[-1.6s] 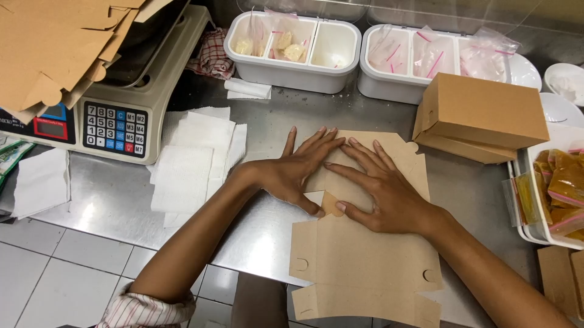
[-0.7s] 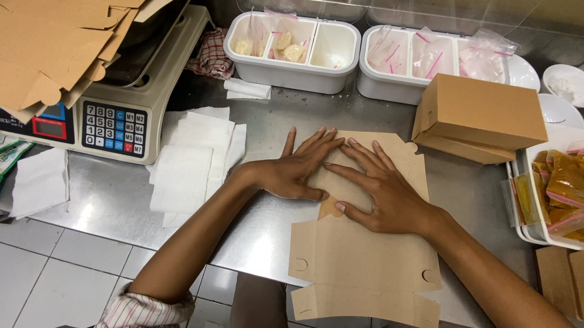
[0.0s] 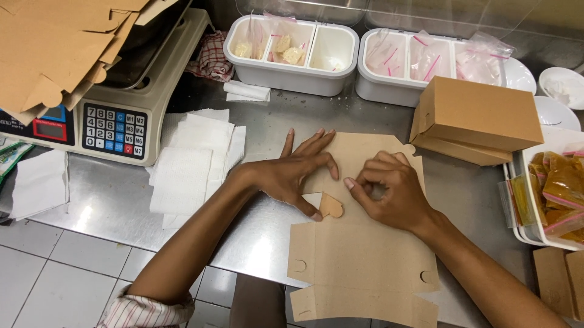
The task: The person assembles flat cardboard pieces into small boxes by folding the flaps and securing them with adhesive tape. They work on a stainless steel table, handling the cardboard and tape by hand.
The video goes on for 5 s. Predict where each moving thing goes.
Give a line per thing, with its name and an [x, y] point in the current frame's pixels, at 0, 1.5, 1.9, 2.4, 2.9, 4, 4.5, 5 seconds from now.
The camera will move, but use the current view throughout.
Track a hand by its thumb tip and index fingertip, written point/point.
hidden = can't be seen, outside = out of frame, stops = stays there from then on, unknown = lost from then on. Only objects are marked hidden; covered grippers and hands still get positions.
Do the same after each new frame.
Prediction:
flat brown cardboard box blank: [363, 233] [362, 105] [331, 175] stops
left hand: [318, 228]/[335, 176] [296, 112]/[300, 101] [293, 157]/[288, 163] [312, 151]/[310, 147] [329, 180]/[347, 179] [330, 183]/[346, 179] [330, 184]/[346, 177] [321, 167]/[332, 162]
right hand: [346, 183]/[359, 194] [406, 150]/[407, 142] [382, 176]/[379, 179] [371, 184]/[386, 188] [361, 187]/[359, 177] [362, 188]/[357, 164] [364, 174]/[358, 166] [360, 188]/[356, 165]

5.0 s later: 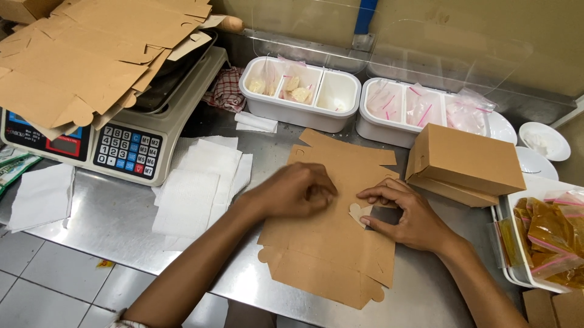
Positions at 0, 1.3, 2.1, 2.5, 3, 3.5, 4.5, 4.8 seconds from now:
left hand: [327, 199]/[337, 195] [296, 208]/[293, 184] [298, 196]/[305, 180] [301, 188]/[306, 175] [299, 201]/[306, 175] [299, 197]/[306, 174] [300, 205]/[308, 177] [302, 193]/[308, 174]
right hand: [362, 221]/[359, 199] [369, 217]/[350, 196] [368, 226]/[331, 195] [365, 222]/[316, 202] stops

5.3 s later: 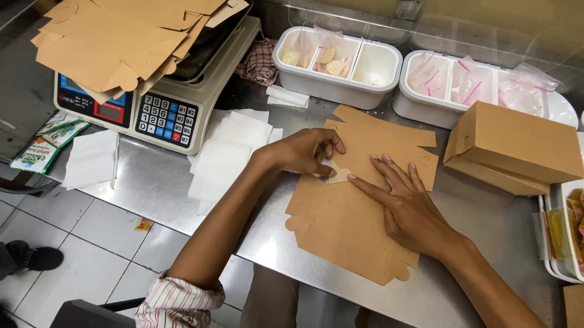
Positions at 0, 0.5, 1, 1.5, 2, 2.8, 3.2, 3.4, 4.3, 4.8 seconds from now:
flat brown cardboard box blank: [362, 191] [363, 191] [363, 191] [362, 192] [362, 191] [363, 191] [361, 190] [361, 190] [375, 164] [411, 138]
left hand: [330, 174]/[337, 154] [329, 184]/[339, 157] [331, 180]/[339, 159] [331, 166]/[338, 156] [330, 182]/[339, 162] [331, 165]/[338, 160] [328, 180]/[340, 164] [324, 180]/[337, 167] [331, 104]/[336, 96] [338, 116]/[346, 88]
right hand: [395, 204]/[349, 181] [395, 203]/[350, 179] [396, 202]/[349, 180] [396, 203]/[350, 179] [395, 204]/[350, 181] [398, 203]/[352, 179] [415, 206]/[385, 171] [411, 202]/[397, 187] [421, 190]/[427, 166] [399, 192]/[386, 187]

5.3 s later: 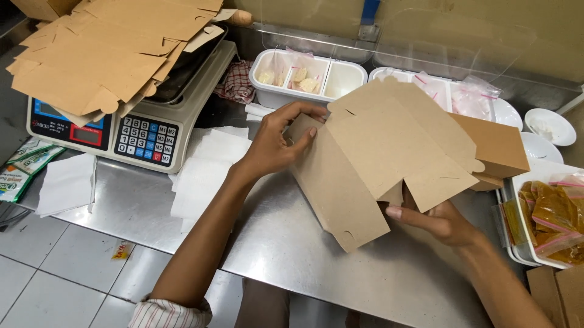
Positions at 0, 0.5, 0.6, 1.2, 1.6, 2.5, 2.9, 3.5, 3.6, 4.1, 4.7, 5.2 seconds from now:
flat brown cardboard box blank: [374, 153] [407, 137] [415, 132] [334, 158] [338, 168] [326, 197] stops
left hand: [312, 130]/[326, 111] [316, 116]/[300, 106] [319, 114]/[307, 120] [285, 122]/[294, 101] [288, 128]/[300, 98] [350, 198]/[346, 167] [351, 209]/[354, 163] stops
right hand: [387, 203]/[385, 206] [411, 185]/[400, 197] [420, 182]/[411, 196] [397, 201]/[380, 155] [422, 156]/[404, 165] [368, 211]/[360, 211] [362, 203]/[359, 175] [365, 237]/[361, 172] [366, 240]/[361, 172] [363, 213]/[360, 168] [364, 219]/[361, 169] [362, 239]/[359, 173]

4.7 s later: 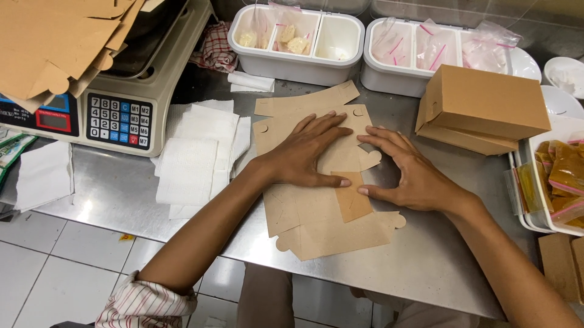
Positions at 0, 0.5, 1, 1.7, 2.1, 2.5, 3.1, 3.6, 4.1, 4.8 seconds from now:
left hand: [350, 188]/[352, 134] [350, 188]/[351, 135] [348, 189]/[352, 135] [268, 170]/[272, 164] [260, 225]/[257, 200] [292, 227]/[283, 183] [292, 189]/[293, 166] [302, 223]/[301, 172] [302, 223]/[301, 169] [291, 189]/[293, 164]
right hand: [363, 195]/[359, 140] [361, 217]/[357, 144] [358, 183]/[354, 144] [357, 191]/[355, 146] [364, 211]/[351, 153] [360, 214]/[327, 175] [365, 215]/[320, 197] stops

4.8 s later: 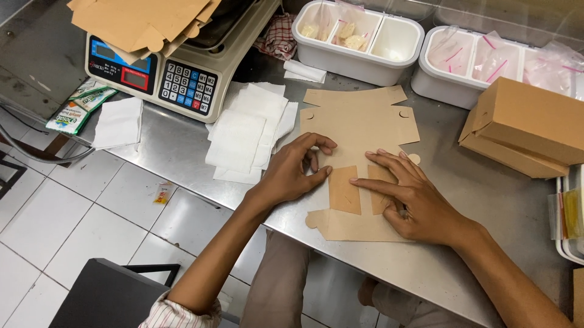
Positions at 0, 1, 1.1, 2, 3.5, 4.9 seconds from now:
left hand: [327, 172]/[333, 149] [333, 212]/[341, 157] [332, 206]/[340, 156] [330, 181]/[337, 154] stops
right hand: [393, 210]/[354, 184] [393, 207]/[355, 182] [394, 207]/[355, 182] [393, 204]/[355, 180] [392, 200]/[357, 179] [391, 198]/[359, 178]

